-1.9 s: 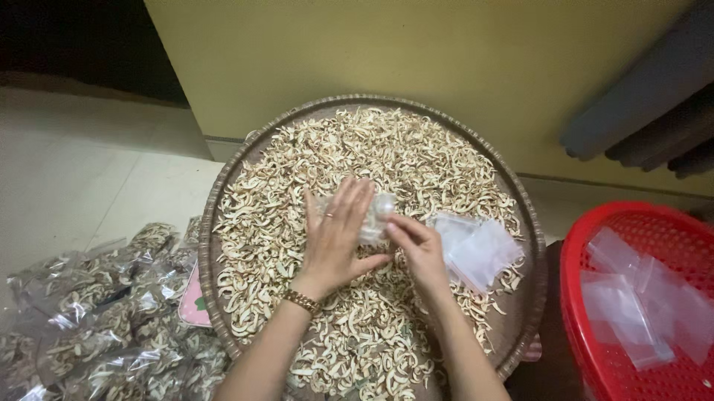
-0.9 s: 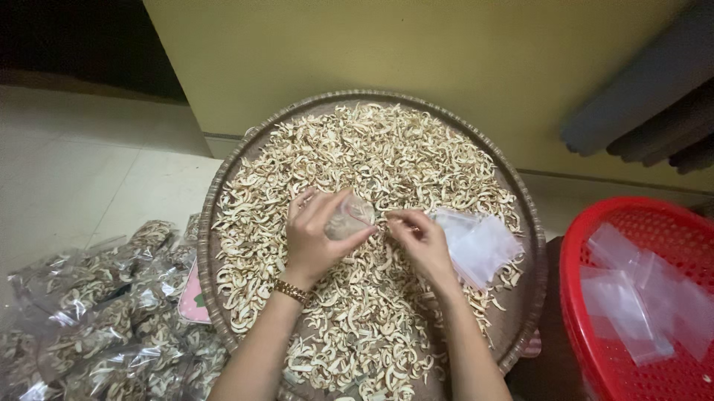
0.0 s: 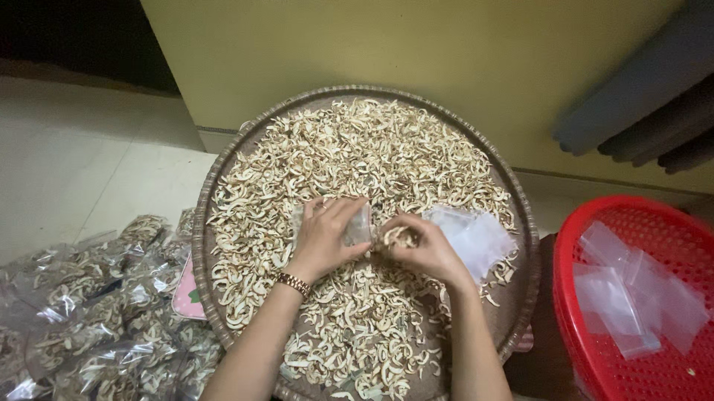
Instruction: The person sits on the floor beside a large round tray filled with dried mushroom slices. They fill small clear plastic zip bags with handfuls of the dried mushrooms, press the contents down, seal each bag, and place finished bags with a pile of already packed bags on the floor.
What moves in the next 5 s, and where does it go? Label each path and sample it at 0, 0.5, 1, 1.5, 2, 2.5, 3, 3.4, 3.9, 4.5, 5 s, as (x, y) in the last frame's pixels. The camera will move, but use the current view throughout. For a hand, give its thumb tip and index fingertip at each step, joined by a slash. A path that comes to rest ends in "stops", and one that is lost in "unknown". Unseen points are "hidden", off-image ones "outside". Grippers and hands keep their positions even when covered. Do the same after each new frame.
small clear zip bag: (344, 226) (352, 232) (356, 231) (351, 224) (346, 219) (357, 234) (354, 233) (359, 235) (363, 234) stops
handful of dried mushroom slices: (398, 237) (391, 227) (385, 232) hidden hidden hidden hidden hidden hidden hidden hidden
left hand: (372, 251)/(367, 201) (378, 260)/(370, 207) (377, 256)/(368, 204) (381, 242)/(366, 202) (377, 232)/(355, 189) (385, 259)/(373, 209) (372, 260)/(368, 207) (383, 260)/(372, 214) (392, 260)/(376, 212) (387, 257)/(373, 205) (382, 256)/(372, 208)
right hand: (386, 252)/(380, 236) (392, 241)/(393, 209) (390, 239)/(382, 210) (388, 239)/(388, 221) (383, 288)/(365, 266) (390, 243)/(388, 211) (390, 239)/(384, 230) (385, 237)/(381, 224) (386, 237)/(381, 219) (393, 245)/(387, 225) (378, 236)/(370, 241)

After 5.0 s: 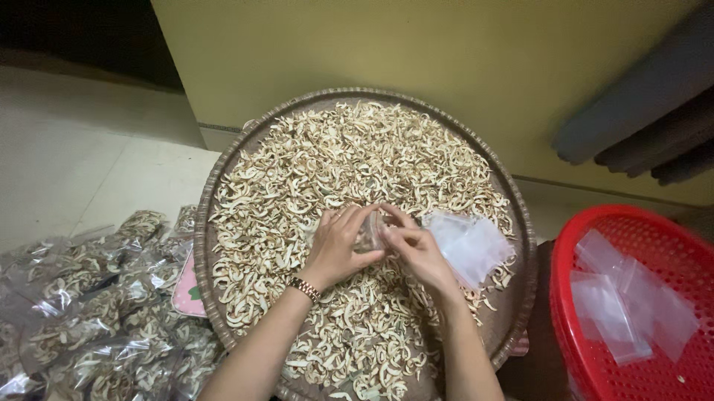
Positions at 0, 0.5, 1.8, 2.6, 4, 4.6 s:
small clear zip bag: (367, 233) (358, 223) (367, 244) (362, 234) (369, 231) (376, 218)
left hand: (384, 258)/(375, 210) (383, 245)/(364, 198) (381, 270)/(382, 219) (389, 259)/(375, 202) (395, 263)/(376, 190) (368, 219)/(369, 210)
right hand: (381, 237)/(373, 243) (400, 222)/(388, 218) (396, 246)/(387, 229) (399, 240)/(395, 217) (376, 239)/(370, 242) (413, 220)/(409, 210)

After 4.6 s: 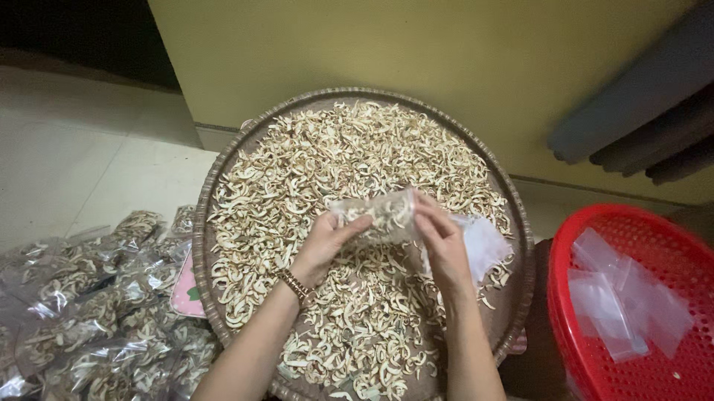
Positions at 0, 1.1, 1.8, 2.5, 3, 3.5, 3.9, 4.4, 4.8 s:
small clear zip bag: (376, 217) (365, 212) (366, 228) (343, 231) (56, 234) (58, 286) hidden hidden hidden
small clear zip bag: (485, 247) (485, 247) (485, 247) (485, 247) (485, 247) (485, 247) (485, 247) (485, 247) (466, 250)
left hand: (368, 218)/(368, 209) (359, 210)/(364, 204) (388, 253)/(367, 187) (344, 211)/(343, 203) (44, 210)/(31, 206) (67, 284)/(40, 274) (112, 228)/(84, 211) (389, 207)/(387, 191) (377, 219)/(376, 207)
right hand: (413, 219)/(408, 209) (412, 220)/(405, 208) (382, 238)/(379, 237) (382, 237)/(380, 231) (364, 257)/(363, 252) (363, 261)/(363, 255) (385, 237)/(387, 230) (449, 243)/(476, 219) (458, 268)/(465, 236)

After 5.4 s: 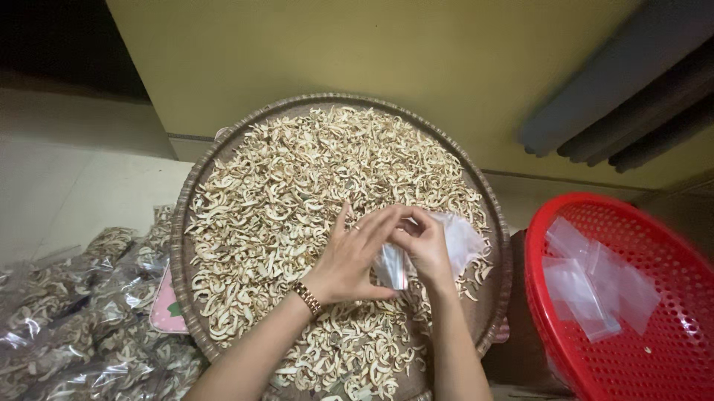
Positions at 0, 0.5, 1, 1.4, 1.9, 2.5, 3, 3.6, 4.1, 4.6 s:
small clear zip bag: (393, 263) (377, 238) (369, 239) (374, 230) (367, 227) (368, 239) (317, 205) (332, 219) (343, 236) (350, 241)
left hand: (396, 300)/(397, 209) (396, 266)/(368, 191) (391, 271)/(377, 197) (356, 247)/(367, 190) (350, 265)/(344, 177) (386, 272)/(377, 208) (336, 214)/(323, 179) (357, 242)/(339, 194) (363, 265)/(360, 215) (374, 270)/(366, 221)
right hand: (386, 230)/(390, 209) (382, 225)/(385, 209) (383, 233)/(383, 222) (401, 227)/(399, 219) (394, 228)/(392, 228) (380, 236)/(378, 233) (339, 258)/(352, 216) (360, 249)/(358, 235) (367, 247)/(375, 208) (369, 238)/(371, 215)

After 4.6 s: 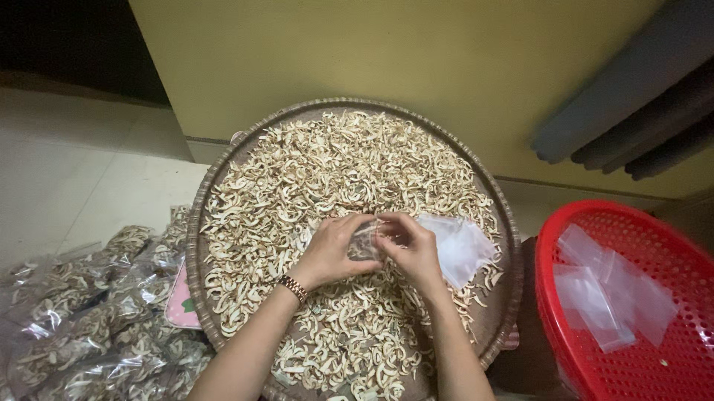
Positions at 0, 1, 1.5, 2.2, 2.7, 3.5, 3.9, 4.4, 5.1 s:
small clear zip bag: (359, 242) (352, 231) (359, 238) (358, 242) (354, 241) (345, 222) (357, 240) (357, 240) (360, 229)
left hand: (382, 272)/(375, 223) (376, 257)/(365, 211) (378, 267)/(369, 216) (379, 268)/(376, 220) (368, 263)/(361, 221) (368, 235)/(352, 196) (377, 266)/(365, 207) (377, 265)/(365, 200) (380, 248)/(365, 203)
right hand: (378, 241)/(380, 218) (385, 253)/(383, 236) (390, 232)/(395, 211) (384, 241)/(388, 223) (376, 243)/(372, 234) (360, 297)/(364, 240) (387, 251)/(384, 237) (384, 253)/(381, 213) (378, 238)/(374, 205)

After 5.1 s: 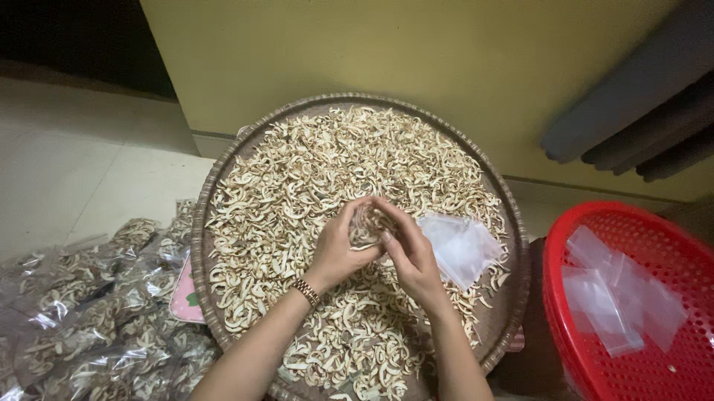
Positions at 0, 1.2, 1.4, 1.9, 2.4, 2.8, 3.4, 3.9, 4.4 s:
small clear zip bag: (366, 226) (367, 228) (382, 232) (387, 216) (371, 210) stops
left hand: (385, 246)/(371, 200) (377, 248)/(369, 207) (387, 275)/(371, 191) (380, 232)/(377, 212) (365, 218)/(367, 211) (360, 210)/(369, 207) (355, 207)/(369, 203) (359, 211)/(366, 205) (365, 218)/(368, 211)
right hand: (384, 236)/(381, 203) (353, 252)/(355, 250) (380, 232)/(374, 235) (421, 214)/(408, 208) (388, 237)/(382, 228) (392, 236)/(386, 227) (396, 232)/(392, 217) (399, 231)/(393, 228) (403, 227)/(397, 213)

